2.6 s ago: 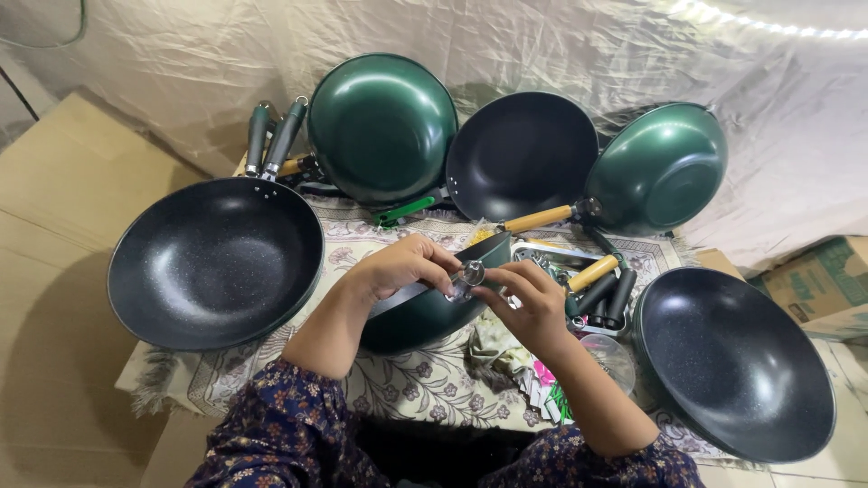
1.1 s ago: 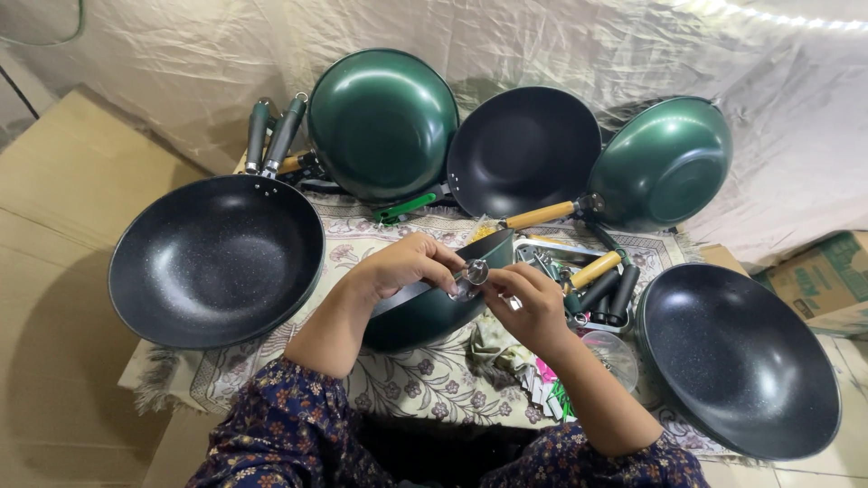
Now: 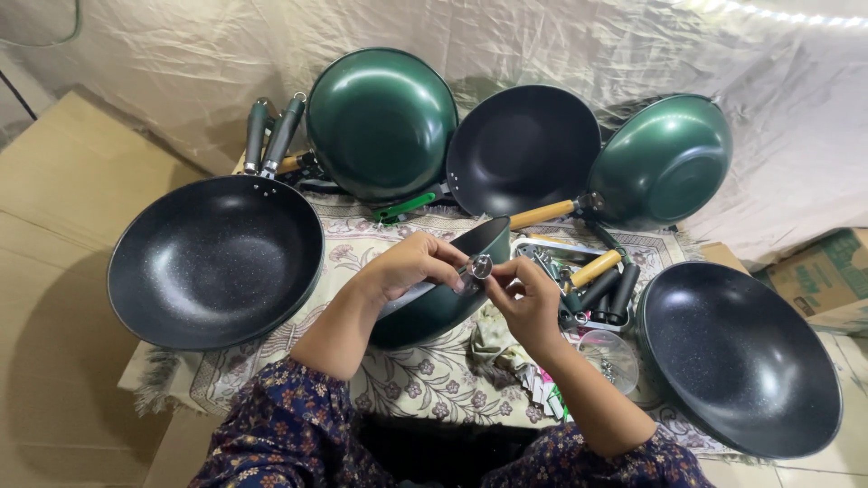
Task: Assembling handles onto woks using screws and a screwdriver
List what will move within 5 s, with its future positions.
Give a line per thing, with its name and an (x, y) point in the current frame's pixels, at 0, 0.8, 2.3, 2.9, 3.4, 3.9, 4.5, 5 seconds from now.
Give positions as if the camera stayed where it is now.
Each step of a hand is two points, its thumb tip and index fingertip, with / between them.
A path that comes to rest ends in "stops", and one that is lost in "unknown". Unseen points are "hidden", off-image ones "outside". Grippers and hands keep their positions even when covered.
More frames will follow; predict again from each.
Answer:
metal handle bracket: (479, 268) (480, 271) (483, 274) (483, 273) (485, 273) (487, 272) (505, 267) (530, 300)
left hand: (464, 290)/(477, 269) (466, 293)/(480, 271) (471, 297)/(487, 268) (473, 296)/(487, 260) (465, 294)/(484, 254) (467, 295)/(488, 252) (487, 291)/(497, 250) (519, 311)/(511, 284)
right hand: (487, 274)/(495, 270) (490, 277)/(495, 274) (491, 279)/(497, 280) (492, 276)/(489, 276) (488, 276)/(496, 278) (491, 275)/(496, 280) (505, 272)/(506, 273) (525, 293)/(525, 283)

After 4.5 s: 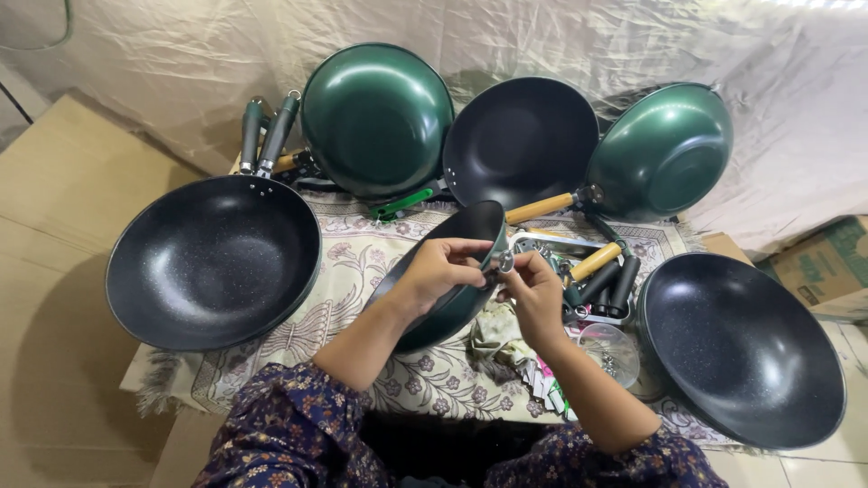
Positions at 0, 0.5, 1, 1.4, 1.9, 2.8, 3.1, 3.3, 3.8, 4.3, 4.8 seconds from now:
green wok with black interior: (434, 282) (430, 280) (419, 289) stops
metal handle bracket: (503, 262) (529, 294) (518, 312) hidden hidden (513, 302) stops
left hand: (484, 285)/(494, 245) (518, 305)/(510, 278) (512, 324)/(503, 297) (500, 305)/(493, 289) (546, 310)/(547, 295) (590, 370)/(584, 364) (592, 354)/(589, 358) (592, 351)/(588, 356) (596, 357)/(591, 356) (595, 355)/(591, 355) (606, 352)/(597, 346)
right hand: (502, 266)/(504, 267) (523, 287)/(524, 277) (513, 289)/(513, 297) (499, 300)/(503, 285) (553, 304)/(554, 298) (601, 362)/(602, 359) (602, 347)/(600, 352) (601, 344)/(599, 352) (602, 342)/(600, 351) (599, 341)/(600, 350) (601, 337)/(609, 349)

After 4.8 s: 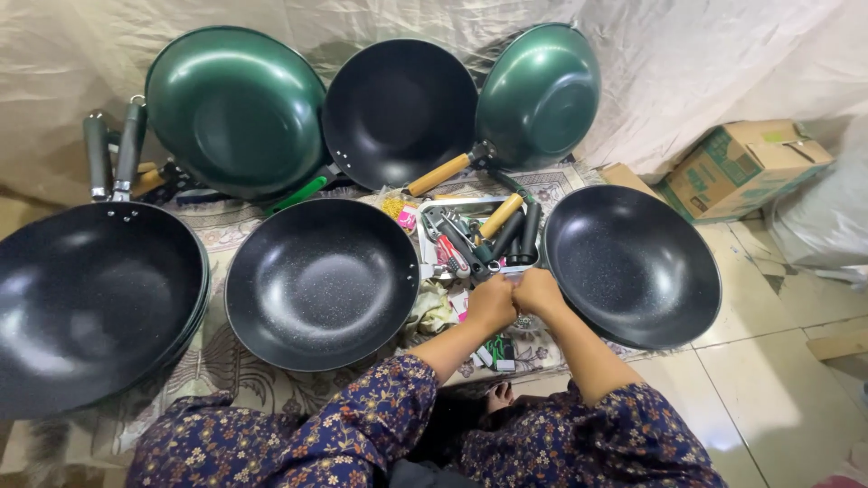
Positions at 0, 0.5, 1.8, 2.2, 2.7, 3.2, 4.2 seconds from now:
left hand: (515, 300)/(507, 296) (444, 271)/(447, 261) (400, 287)/(401, 284) (401, 284)/(402, 282) (403, 285)/(406, 283) (404, 284)/(407, 278) (399, 291)/(409, 280)
right hand: (513, 287)/(523, 296) (446, 264)/(449, 266) (416, 299)/(418, 294) (414, 299)/(409, 291) (414, 300)/(408, 290) (412, 299)/(407, 288) (416, 295)/(418, 284)

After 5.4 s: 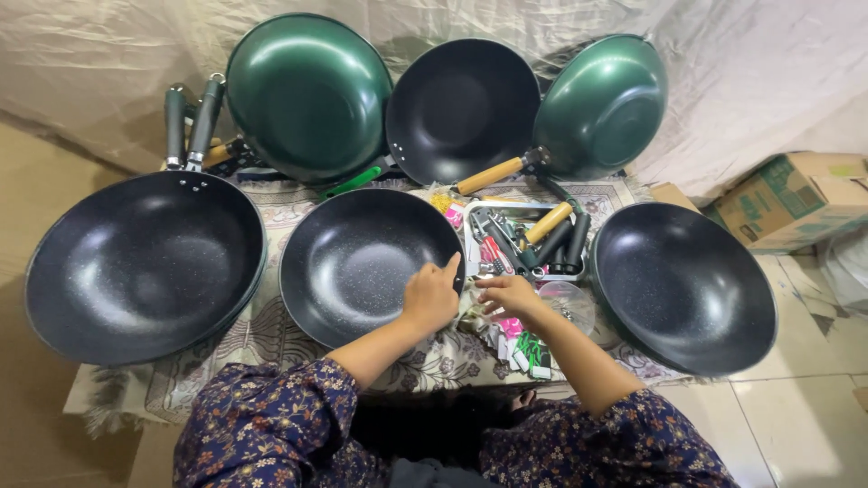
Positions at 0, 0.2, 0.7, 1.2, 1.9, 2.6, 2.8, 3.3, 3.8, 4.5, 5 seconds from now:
left hand: (447, 289)/(457, 255) (475, 292)/(490, 270) (552, 331)/(548, 325) (556, 332)/(546, 331) (556, 333)/(545, 335) (552, 334)/(545, 330) (551, 334)/(546, 329) (552, 334)/(546, 329) (555, 331)/(548, 330) (524, 312)/(524, 301) (465, 295)/(463, 289)
right hand: (481, 299)/(476, 284) (515, 289)/(509, 275) (560, 303)/(561, 306) (559, 312)/(554, 320) (555, 315)/(550, 316) (557, 317)/(550, 317) (557, 316)/(550, 318) (558, 312)/(558, 317) (556, 309)/(556, 313) (527, 302)/(533, 299) (466, 290)/(466, 294)

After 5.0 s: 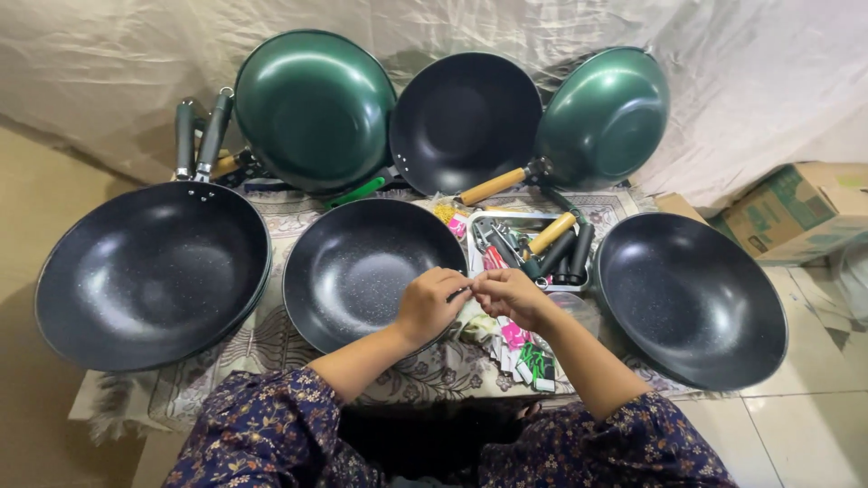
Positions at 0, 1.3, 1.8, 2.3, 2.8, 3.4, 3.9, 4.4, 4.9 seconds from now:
metal handle bracket: (477, 277) (477, 277) (464, 257) (458, 237) stops
left hand: (471, 291)/(469, 285) (463, 314)/(455, 290) (455, 284)/(447, 266) (445, 268)/(441, 248) stops
right hand: (472, 286)/(472, 291) (469, 288)/(471, 291) (471, 277)/(480, 277) (452, 259)/(457, 252) (444, 255)/(455, 240) (450, 253)/(455, 244) (446, 256)/(449, 250) stops

